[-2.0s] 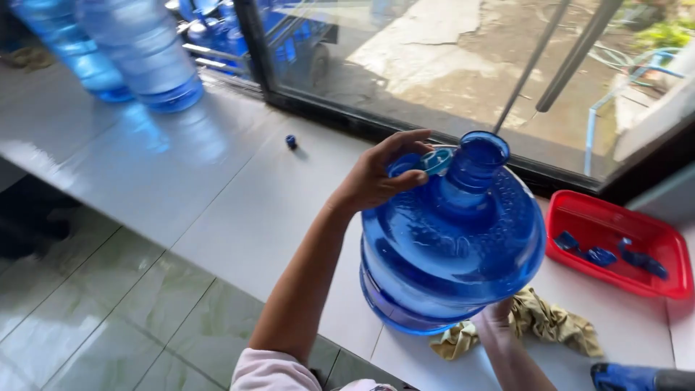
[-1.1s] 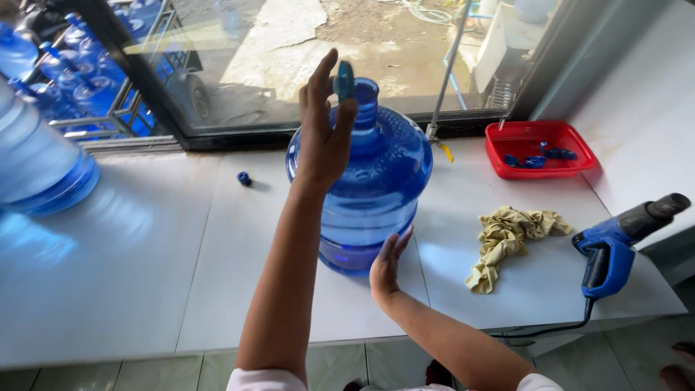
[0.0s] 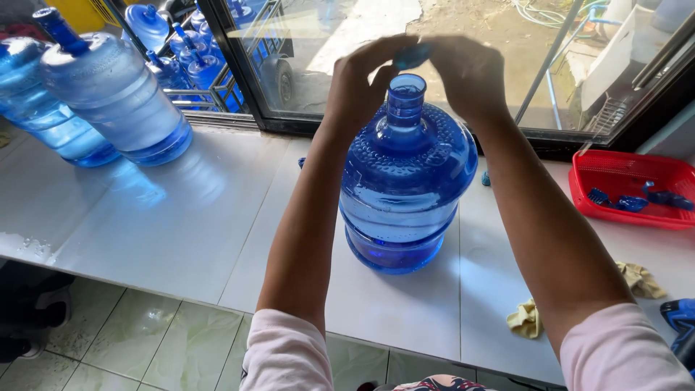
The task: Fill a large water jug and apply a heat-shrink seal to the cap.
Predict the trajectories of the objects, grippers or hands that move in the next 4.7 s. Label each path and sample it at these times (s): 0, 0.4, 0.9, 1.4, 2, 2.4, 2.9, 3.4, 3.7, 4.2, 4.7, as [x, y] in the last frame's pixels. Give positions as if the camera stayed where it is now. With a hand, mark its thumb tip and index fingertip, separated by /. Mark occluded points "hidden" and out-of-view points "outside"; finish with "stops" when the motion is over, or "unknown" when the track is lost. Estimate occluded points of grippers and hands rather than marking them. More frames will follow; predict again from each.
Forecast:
teal jug cap: [412, 55] [404, 76] [399, 60] [398, 52] [400, 82] [389, 84] stops
left hand: [400, 67]/[409, 40] [408, 106]/[411, 72] [401, 104]/[408, 83] [398, 105]/[406, 90] [400, 118]/[413, 101] [560, 188]/[576, 149] outside outside outside outside outside
right hand: [434, 46]/[428, 39] [413, 95]/[407, 73] [406, 101]/[412, 85] [398, 107]/[407, 96] [410, 125]/[411, 109] [567, 202]/[581, 156] outside outside outside outside outside

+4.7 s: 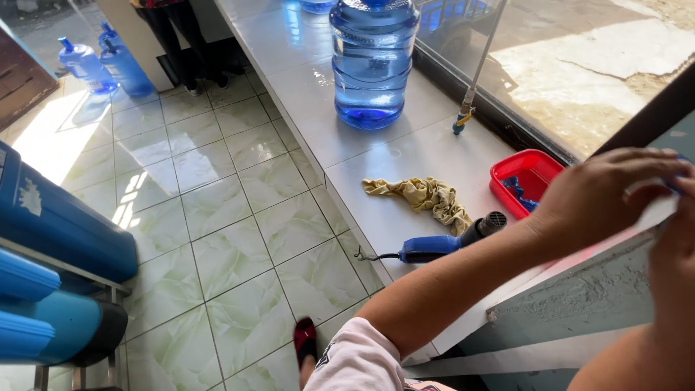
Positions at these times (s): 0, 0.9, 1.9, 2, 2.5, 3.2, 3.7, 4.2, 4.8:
blue heat-shrink seal: [675, 179] [544, 100] [367, 79] [352, 71] [344, 54] [365, 12] outside outside [367, 3]
left hand: [669, 193]/[675, 173] [520, 117]/[531, 100] [347, 60]/[344, 40] [335, 54]/[330, 28] [340, 31]/[349, 24] outside outside outside outside
right hand: [675, 187]/[656, 172] [545, 134]/[533, 112] [386, 59]/[397, 41] [368, 54]/[378, 39] [358, 33]/[365, 22] [385, 2]/outside outside outside outside

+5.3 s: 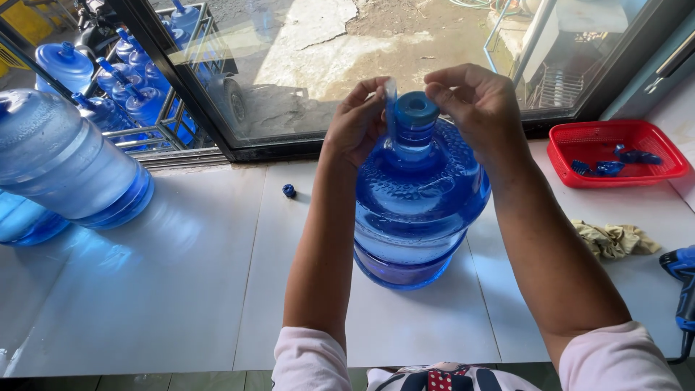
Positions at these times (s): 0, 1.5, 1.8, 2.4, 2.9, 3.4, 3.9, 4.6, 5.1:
blue heat-shrink seal: [391, 111] [389, 88] [399, 76] [401, 87] [366, 75] [355, 90] [335, 97] stops
crumpled yellowish cloth: [610, 240] [610, 240] [610, 240] [610, 240] [610, 240] [610, 240] [610, 240] [479, 227] [480, 236]
left hand: [380, 91]/[385, 83] [398, 87]/[404, 88] [387, 108]/[395, 102] [409, 128]/[408, 112] [389, 111]/[393, 89] [382, 118]/[371, 108] [502, 288]/[512, 271] [480, 293]/[467, 273] [559, 318]/[552, 314]
right hand: [429, 91]/[430, 85] [435, 82]/[431, 78] [435, 91]/[436, 87] [440, 116]/[424, 109] [401, 127]/[400, 114] [371, 159]/[380, 125] [498, 257]/[501, 235] [473, 240]/[476, 214] [554, 310]/[553, 300]

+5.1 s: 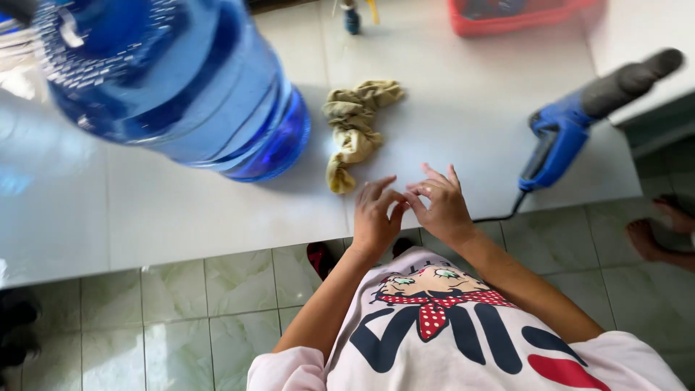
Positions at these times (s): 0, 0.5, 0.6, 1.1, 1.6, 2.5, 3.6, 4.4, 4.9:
blue and black heat gun: [570, 122] [560, 114] [556, 109] [545, 102] [547, 111] [400, 83] [351, 63] [346, 68] [354, 71]
left hand: [404, 204]/[398, 201] [527, 177]/[525, 156] [546, 170]/[534, 150] [519, 139]/[504, 142] [401, 207]/[439, 186] outside outside outside outside
right hand: [408, 195]/[409, 185] [532, 208]/[536, 208] [518, 221]/[518, 224] [555, 171]/[515, 163] [527, 273]/[484, 188] [303, 291]/[285, 214] [225, 252]/[268, 160] [257, 254]/[280, 157] [281, 254]/[293, 173]

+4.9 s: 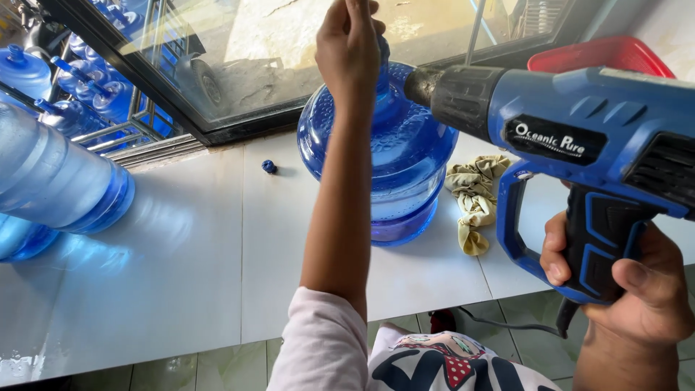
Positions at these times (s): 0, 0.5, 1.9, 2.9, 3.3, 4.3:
blue heat-shrink seal: [381, 52] [382, 55] [359, 54] [359, 54] [359, 54] hidden
blue and black heat gun: [581, 136] [596, 136] [595, 130] [607, 216] outside [688, 148]
left hand: outside/[368, 7] [348, 3]/[376, 27] [358, 64]/[378, 48] [487, 264]/[503, 239] [597, 237]/[609, 224] [652, 199]/[629, 182]
right hand: [628, 269]/[580, 209] [628, 266]/[593, 208] [590, 239]/[582, 196] [630, 288]/[553, 237] outside/[633, 211] [669, 200]/[674, 185]

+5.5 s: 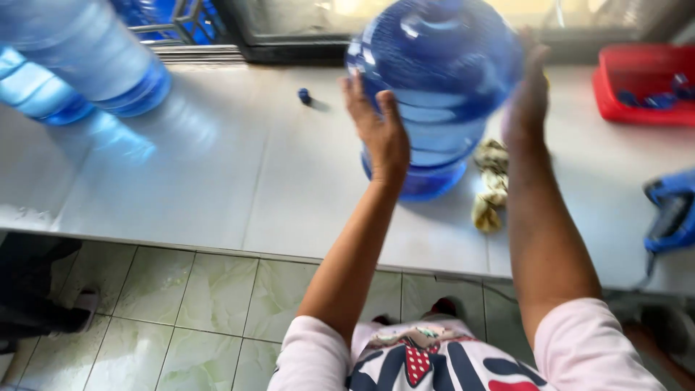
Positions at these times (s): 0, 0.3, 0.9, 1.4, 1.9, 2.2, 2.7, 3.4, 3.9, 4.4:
large blue water jug: [434, 98] [444, 81] [405, 94] [308, 124] [208, 63] [194, 34] [186, 22] [194, 39] stops
blue heat-shrink seal: hidden outside outside [250, 8] outside outside hidden hidden hidden hidden
left hand: [390, 99]/[353, 76] [369, 41]/[353, 15] [330, 68]/[317, 47] [246, 131]/[203, 105] [136, 51]/[94, 34] [114, 11]/outside [122, 21]/[85, 2] [19, 212]/[7, 201] outside outside
right hand: [538, 61]/[519, 42] [541, 87]/[512, 50] [494, 106]/[474, 77] [395, 120]/[363, 110] [281, 40]/[265, 27] [246, 2]/outside [230, 39]/[248, 28] [49, 209]/[60, 164] outside outside

